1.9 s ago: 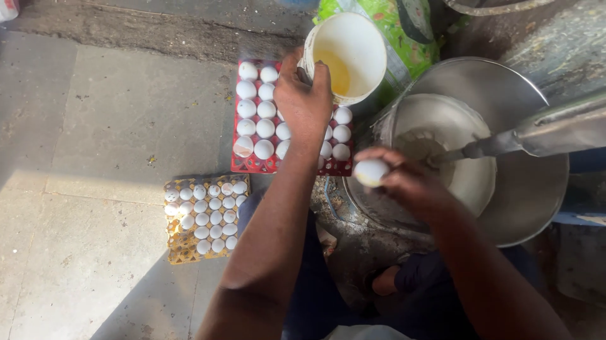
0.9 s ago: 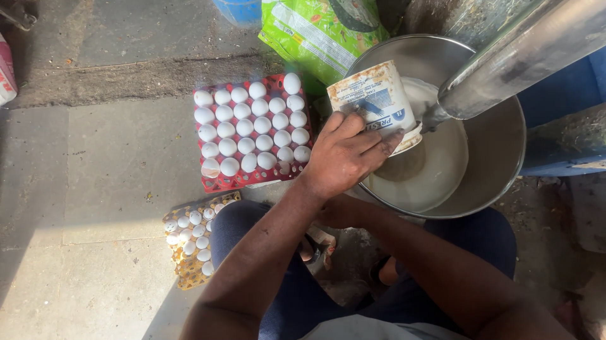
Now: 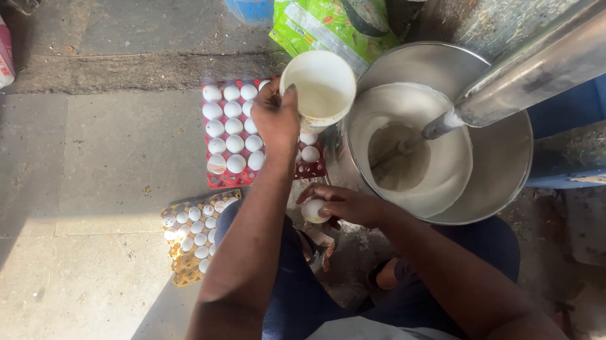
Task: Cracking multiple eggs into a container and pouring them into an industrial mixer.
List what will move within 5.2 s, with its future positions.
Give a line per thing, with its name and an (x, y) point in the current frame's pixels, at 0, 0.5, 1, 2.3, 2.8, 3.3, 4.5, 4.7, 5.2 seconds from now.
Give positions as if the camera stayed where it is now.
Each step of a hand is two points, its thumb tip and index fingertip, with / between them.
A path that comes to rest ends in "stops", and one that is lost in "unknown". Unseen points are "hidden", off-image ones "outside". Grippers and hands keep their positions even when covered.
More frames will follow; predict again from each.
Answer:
white plastic tub: (317, 90) (311, 88) (314, 88) (318, 86) (317, 88) (308, 81) (240, 70) (245, 70) (250, 70)
white egg: (315, 210) (384, 90) (361, 62) (319, 23) hidden hidden hidden hidden hidden
left hand: (296, 89)/(289, 78) (284, 86)/(278, 83) (290, 87)/(283, 84) (295, 85)/(286, 79) (294, 85)/(285, 80) (285, 81)/(277, 77) (214, 84)/(212, 80) (220, 86)/(217, 82) (224, 84)/(219, 81)
right hand: (322, 215)/(301, 202) (375, 97)/(380, 72) (373, 52)/(360, 41) (333, 54)/(302, 36) unknown

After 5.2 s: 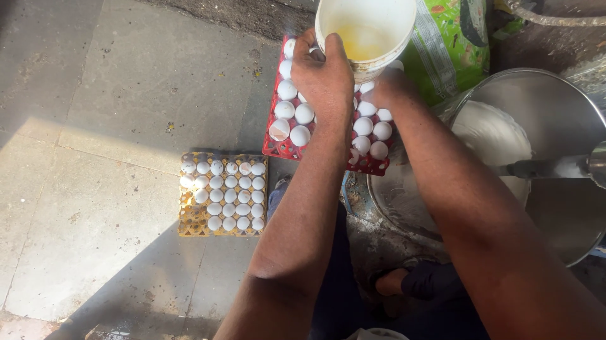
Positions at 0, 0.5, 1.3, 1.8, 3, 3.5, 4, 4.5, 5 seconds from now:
white plastic tub: (365, 28) (365, 28) (402, 44) (423, 76) (419, 79) (421, 78) (418, 72) (353, 22) (390, 27)
white egg: (366, 87) (370, 85) (502, 77) (509, 98) (457, 26) (485, 2) (497, 16) (470, 19) (392, 92)
left hand: (330, 36)/(319, 31) (330, 38)/(320, 31) (366, 45)/(357, 39) (397, 62)/(380, 52) (401, 64)/(385, 53) (399, 64)/(380, 52) (394, 62)/(379, 55) (331, 38)/(314, 27) (350, 41)/(340, 23)
right hand: (364, 95)/(374, 76) (367, 93)/(379, 86) (510, 76)/(506, 54) (497, 95)/(513, 74) (452, 68)/(432, 43) (487, 46)/(456, 15) (481, 32)/(487, 2) (484, 10)/outside (372, 110)/(381, 106)

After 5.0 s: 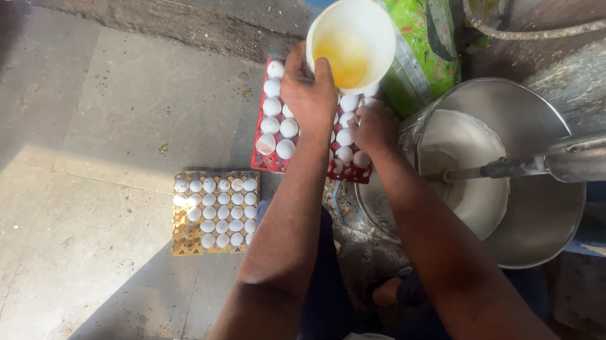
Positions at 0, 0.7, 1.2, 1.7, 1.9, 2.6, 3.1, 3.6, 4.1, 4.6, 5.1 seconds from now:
white plastic tub: (351, 45) (368, 57) (349, 45) (377, 68) (385, 80) (389, 90) (389, 90) (389, 90) (390, 91) (380, 85) (330, 44)
white egg: (367, 104) (359, 101) (353, 99) stops
white egg: (347, 120) (353, 117) (385, 113) (478, 96) (460, 104) (426, 72) (416, 59) (418, 44) (441, 17) (469, 30) (418, 74)
left hand: (317, 59)/(307, 44) (336, 65)/(326, 44) (318, 59)/(307, 42) (346, 65)/(335, 55) (358, 72)/(348, 63) (368, 80)/(358, 68) (369, 79)/(360, 67) (370, 79)/(360, 68) (368, 80)/(356, 69) (358, 75)/(348, 68) (308, 55)/(297, 48)
right hand: (350, 121)/(358, 117) (340, 123)/(356, 119) (381, 122)/(387, 102) (468, 97)/(476, 78) (445, 109)/(457, 87) (429, 56)/(418, 48) (404, 81)/(395, 69) (424, 82)/(397, 57) (433, 62)/(416, 34) (446, 51)/(464, 1) (412, 71)/(419, 54)

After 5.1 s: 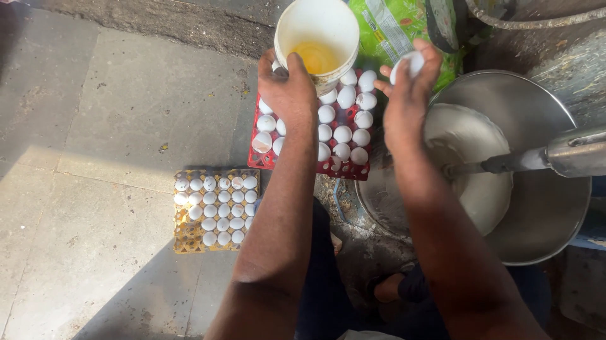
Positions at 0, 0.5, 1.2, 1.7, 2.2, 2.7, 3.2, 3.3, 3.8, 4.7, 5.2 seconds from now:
white plastic tub: (316, 42) (326, 44) (336, 48) (341, 51) (343, 55) (344, 53) (370, 61) (386, 66) (449, 103) (491, 118) (494, 124)
white egg: (407, 68) (341, 114) stops
white egg: (343, 134) (343, 134) (343, 134) (343, 134) (343, 134) (346, 127) (356, 148) (351, 163) hidden hidden hidden
left hand: (293, 54)/(283, 47) (297, 53)/(287, 48) (307, 54)/(296, 48) (311, 55)/(301, 49) (314, 58)/(304, 50) (315, 57)/(305, 49) (340, 65)/(325, 47) (355, 73)/(342, 46) (442, 134)/(457, 96) (468, 175)/(514, 146) (473, 183)/(517, 157)
right hand: (400, 65)/(407, 47) (345, 138)/(350, 124) (336, 138)/(348, 121) (339, 136)/(342, 120) (336, 135)/(340, 123) (348, 127)/(362, 111) (371, 145)/(359, 135) (367, 163)/(355, 150) (362, 187)/(350, 183) (358, 190)/(349, 175) (360, 185)/(346, 174)

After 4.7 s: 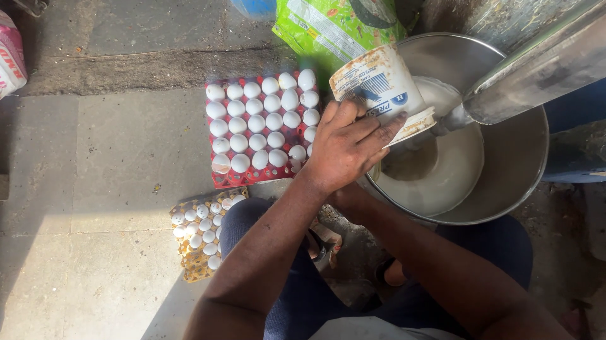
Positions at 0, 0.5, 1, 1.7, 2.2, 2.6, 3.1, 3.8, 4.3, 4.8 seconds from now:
white plastic tub: (383, 95) (387, 100) (385, 99) (384, 94) (320, 92) (282, 72) (298, 79) (306, 86) stops
white egg: hidden hidden hidden hidden (308, 190) (319, 182) (374, 88) (348, 63) (359, 89) (332, 59)
left hand: (386, 152)/(405, 117) (391, 158)/(410, 125) (391, 157)/(410, 124) (392, 153)/(407, 120) (294, 85)/(292, 78) (252, 78)/(250, 74) (271, 81)/(265, 78) (278, 84)/(268, 78) stops
right hand: (312, 188)/(306, 175) (318, 182)/(306, 175) (319, 181)/(308, 174) (320, 181)/(309, 173) (317, 186)/(305, 178) (323, 185)/(314, 172) (362, 98)/(365, 79) (364, 41)/(343, 43) (360, 94)/(359, 73) (345, 35)/(332, 32)

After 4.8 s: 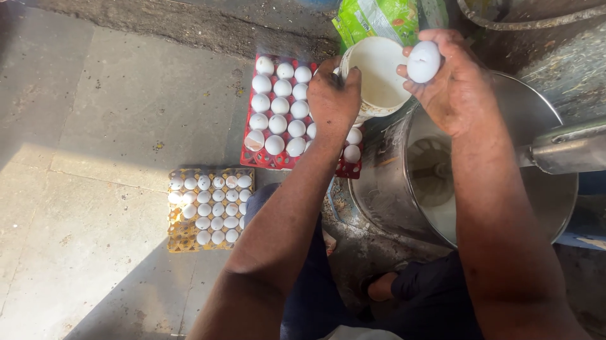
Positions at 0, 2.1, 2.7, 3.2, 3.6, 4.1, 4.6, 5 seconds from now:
white plastic tub: (375, 78) (372, 70) (329, 44) (337, 47) (340, 52) (333, 46) (344, 54) (368, 72)
white egg: (423, 61) hidden (343, 129) stops
white egg: hidden hidden hidden hidden hidden (331, 120) (404, 113) (425, 103)
left hand: (354, 70)/(341, 61) (346, 65)/(336, 59) (298, 52)/(292, 43) (305, 54)/(299, 48) (307, 55)/(299, 47) (305, 55)/(296, 49) (312, 58)/(305, 51) (339, 64)/(332, 58)

